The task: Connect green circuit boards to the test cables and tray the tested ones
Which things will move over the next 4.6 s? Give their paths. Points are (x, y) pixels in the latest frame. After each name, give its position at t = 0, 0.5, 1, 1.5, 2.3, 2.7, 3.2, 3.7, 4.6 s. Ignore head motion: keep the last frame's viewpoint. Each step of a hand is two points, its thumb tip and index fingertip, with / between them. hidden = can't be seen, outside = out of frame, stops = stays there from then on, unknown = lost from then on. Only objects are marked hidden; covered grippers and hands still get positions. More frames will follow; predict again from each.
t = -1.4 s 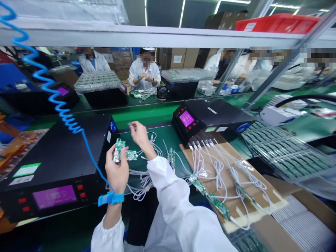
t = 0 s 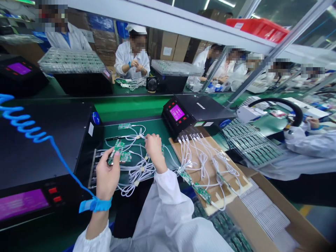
green circuit board: (117, 150) (125, 145) (123, 140) (129, 144) (129, 145) (128, 142) (132, 142) (132, 143) (134, 140)
green circuit board: (124, 157) (126, 150) (126, 145) (118, 139) (117, 141) (119, 141) hidden hidden hidden
white test cable: (144, 139) (139, 146) (131, 155) (139, 148) (139, 146) (139, 144) hidden hidden hidden
left hand: (119, 150)/(116, 147) (123, 143)/(121, 144) (120, 137)/(122, 140) (126, 140)/(124, 144) (126, 142)/(127, 148) (129, 142)/(125, 148) (131, 149)/(131, 151) (131, 149)/(133, 151) (135, 147)/(137, 146)
right hand: (148, 140)/(146, 140) (141, 148)/(138, 148) (134, 156)/(132, 157) (142, 150)/(140, 151) (143, 146)/(139, 145) (141, 149)/(140, 139) (133, 151)/(132, 149) (135, 150)/(133, 148) (136, 143)/(132, 143)

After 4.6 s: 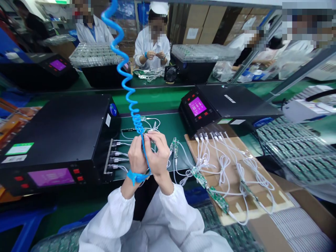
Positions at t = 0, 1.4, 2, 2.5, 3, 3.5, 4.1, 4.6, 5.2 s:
white test cable: hidden (150, 149) (150, 151) (145, 156) (146, 155) (146, 147) stops
left hand: (147, 141)/(149, 140) (127, 152)/(123, 149) (123, 148)/(115, 141) (127, 149)/(119, 141) (128, 151)/(121, 146) (125, 148)/(118, 145) (132, 154)/(127, 152) (132, 155)/(129, 150) (109, 180)/(83, 170)
right hand: (147, 138)/(144, 137) (153, 149)/(151, 151) (150, 153)/(149, 151) (146, 155)/(143, 157) (146, 154)/(143, 155) (155, 157)/(143, 150) (133, 160)/(130, 156) (133, 157)/(128, 153) (123, 146)/(125, 144)

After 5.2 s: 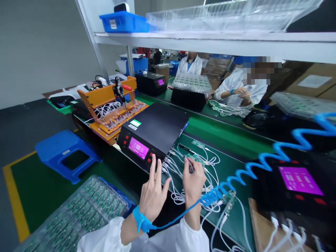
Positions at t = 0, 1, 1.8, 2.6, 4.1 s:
green circuit board: (229, 199) (229, 199) (229, 197) (247, 202) (220, 174)
white test cable: hidden (219, 204) (226, 202) (251, 215) (264, 190)
left hand: (168, 178)/(161, 157) (214, 201)/(212, 192) (224, 211)/(220, 203) (262, 204)/(256, 196) (233, 165)/(235, 172)
right hand: (187, 159)/(186, 158) (219, 207)/(221, 204) (233, 196)/(232, 193) (265, 206)/(255, 203) (256, 187)/(248, 185)

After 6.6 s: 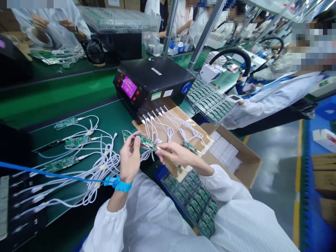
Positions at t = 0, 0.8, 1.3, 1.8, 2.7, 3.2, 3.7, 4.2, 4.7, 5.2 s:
green circuit board: (143, 141) (135, 139) (148, 151) (171, 146) (168, 144) (165, 142) (168, 143) (162, 133) (179, 136) (180, 136)
green circuit board: (149, 144) (141, 142) (152, 154) (174, 149) (170, 147) (167, 144) (170, 146) (165, 135) (181, 138) (182, 139)
green circuit board: (173, 164) (173, 164) (175, 158) (176, 152) (171, 150) (167, 147) (169, 148) (162, 139) (178, 143) (179, 143)
green circuit board: (191, 148) (191, 148) (191, 148) (191, 148) (191, 148) (191, 148) (191, 148) (191, 148) (191, 148) (182, 142)
white test cable: (159, 148) (156, 144) (158, 166) stops
white test cable: hidden hidden hidden (179, 163) (185, 150) (174, 152) (175, 152) (169, 164) stops
left hand: (139, 136)/(140, 132) (126, 136)/(128, 132) (144, 144)/(146, 140) (176, 146)/(177, 140) (173, 142)/(173, 138) (166, 135)/(165, 133) (168, 133)/(165, 133) (158, 124)/(157, 127) (181, 127)/(177, 128) (188, 134)/(181, 128)
right hand: (155, 151)/(162, 160) (156, 145)/(151, 146) (165, 163)/(167, 160) (177, 144)/(179, 148) (182, 142)/(184, 152) (174, 153)/(177, 162) (177, 154)/(173, 156) (179, 168)/(172, 152) (187, 134)/(183, 136) (182, 130)/(181, 132)

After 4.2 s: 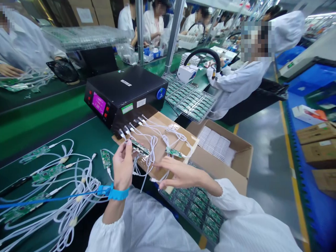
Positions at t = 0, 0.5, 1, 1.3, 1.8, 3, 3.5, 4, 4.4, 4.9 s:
green circuit board: (139, 148) (157, 146) (160, 146) (160, 148) (157, 148) (143, 185) (160, 233) (196, 179) (196, 169) (195, 171)
green circuit board: (141, 150) (159, 149) (162, 148) (163, 150) (159, 150) (144, 190) (157, 235) (196, 180) (196, 170) (194, 176)
green circuit board: (143, 151) (162, 150) (163, 150) (164, 151) (161, 151) (146, 192) (158, 239) (196, 181) (196, 171) (193, 177)
green circuit board: (174, 153) (174, 153) (167, 150) (166, 151) (162, 150) (159, 175) (152, 231) (192, 179) (194, 169) (192, 175)
white test cable: hidden hidden hidden (172, 155) (168, 145) hidden (172, 163) stops
left hand: (130, 140)/(134, 141) (157, 138)/(156, 138) (167, 142)/(160, 137) (167, 145)/(163, 138) (159, 145)/(157, 138) (139, 182)/(143, 166) (157, 235)/(155, 216) (153, 211)/(144, 199) (152, 216)/(146, 203) (148, 219)/(144, 205)
right hand: (160, 183)/(153, 165) (166, 143)/(163, 144) (161, 139)/(162, 141) (161, 142)/(165, 146) (170, 145)/(169, 150) (154, 174)/(148, 158) (163, 240)/(154, 230) (196, 176)/(197, 176) (198, 169)/(198, 169) (198, 174)/(194, 176)

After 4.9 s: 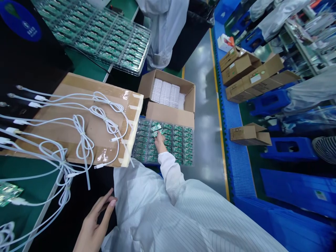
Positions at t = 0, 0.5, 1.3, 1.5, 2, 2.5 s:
green circuit board: (156, 133) (154, 137) (156, 141) stops
left hand: (116, 203)/(112, 190) (117, 201)/(115, 190) (116, 203)/(113, 191) (116, 203)/(114, 191) (117, 201)/(114, 190) (98, 198)/(95, 192)
right hand: (159, 129)/(157, 132) (157, 135)/(158, 136) (157, 140)/(161, 140) (156, 139)/(160, 141) (156, 134)/(156, 130) (153, 138)/(155, 130)

